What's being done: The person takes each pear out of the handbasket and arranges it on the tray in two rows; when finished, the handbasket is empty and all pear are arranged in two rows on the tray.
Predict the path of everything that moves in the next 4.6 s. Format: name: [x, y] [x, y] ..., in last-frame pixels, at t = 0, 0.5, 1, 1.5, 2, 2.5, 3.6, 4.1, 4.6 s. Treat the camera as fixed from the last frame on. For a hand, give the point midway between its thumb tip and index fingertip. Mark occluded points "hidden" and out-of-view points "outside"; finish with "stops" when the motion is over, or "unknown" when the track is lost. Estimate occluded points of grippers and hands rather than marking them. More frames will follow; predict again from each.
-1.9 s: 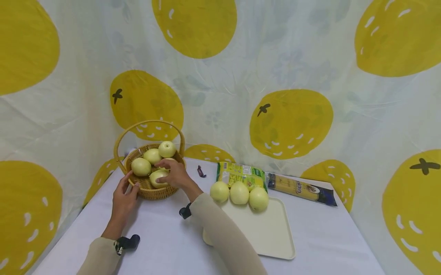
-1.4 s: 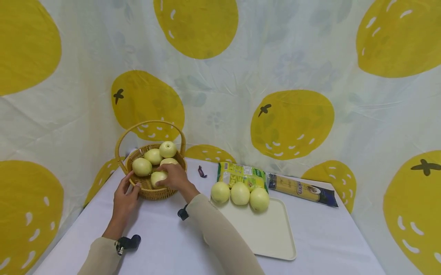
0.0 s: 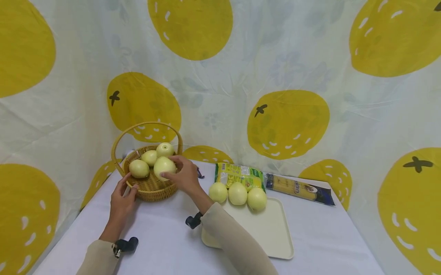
pale yellow pear: [165, 169] [179, 167] [202, 172] [232, 180] [261, 189] [279, 197] [278, 201] stops
right hand: [167, 166] [182, 165] [207, 170] [238, 178] [268, 186] [287, 195] [287, 196] [280, 177] [244, 165]

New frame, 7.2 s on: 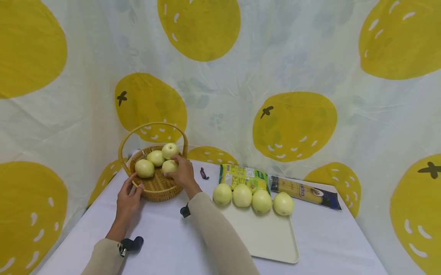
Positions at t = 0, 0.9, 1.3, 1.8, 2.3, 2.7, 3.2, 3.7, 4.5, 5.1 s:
pale yellow pear: [170, 168] [152, 182] [152, 184] [152, 183] [153, 178] [156, 171] [165, 167] [181, 172] [205, 199] [217, 213]
right hand: [171, 166] [160, 176] [155, 182] [154, 182] [157, 176] [160, 169] [171, 164] [187, 170] [213, 198] [224, 212]

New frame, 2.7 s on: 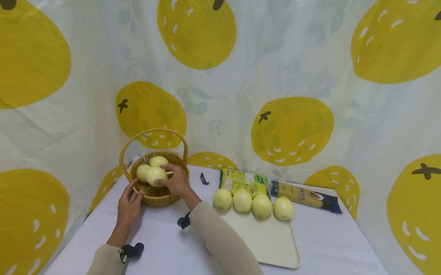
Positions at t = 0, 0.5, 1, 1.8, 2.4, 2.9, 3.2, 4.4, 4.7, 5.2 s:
pale yellow pear: [156, 176] [166, 172] [181, 176] [205, 203] [217, 217] stops
right hand: [160, 174] [171, 169] [187, 174] [212, 202] [224, 216] [225, 219] [226, 221] [186, 183] [174, 176] [167, 167]

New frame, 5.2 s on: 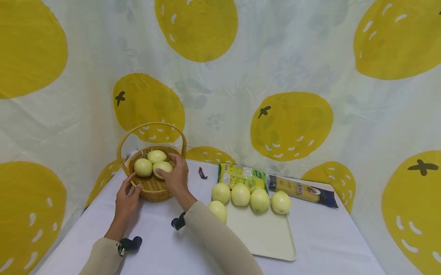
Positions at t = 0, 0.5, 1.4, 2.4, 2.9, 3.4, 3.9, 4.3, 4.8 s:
pale yellow pear: [163, 170] [161, 169] [161, 171] [159, 165] [160, 159] [176, 162] [202, 174] [221, 186] [236, 203]
right hand: [166, 162] [163, 161] [163, 170] [162, 162] [163, 157] [180, 160] [207, 172] [227, 183] [242, 200]

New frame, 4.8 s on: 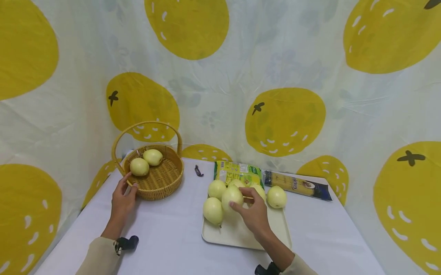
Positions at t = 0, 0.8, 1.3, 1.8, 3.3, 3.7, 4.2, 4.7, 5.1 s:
pale yellow pear: [232, 199] [234, 211] stops
right hand: [238, 196] [239, 207] [240, 205] [236, 189] [165, 165] [155, 165] [148, 165] [149, 167] [144, 167]

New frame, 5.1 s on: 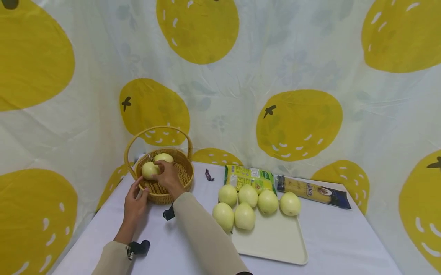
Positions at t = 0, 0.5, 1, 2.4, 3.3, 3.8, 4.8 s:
pale yellow pear: [150, 171] [151, 172] [150, 171] [151, 178] [155, 168] [174, 169] [239, 193]
right hand: [155, 171] [154, 169] [153, 169] [151, 175] [158, 166] [176, 165] [244, 191]

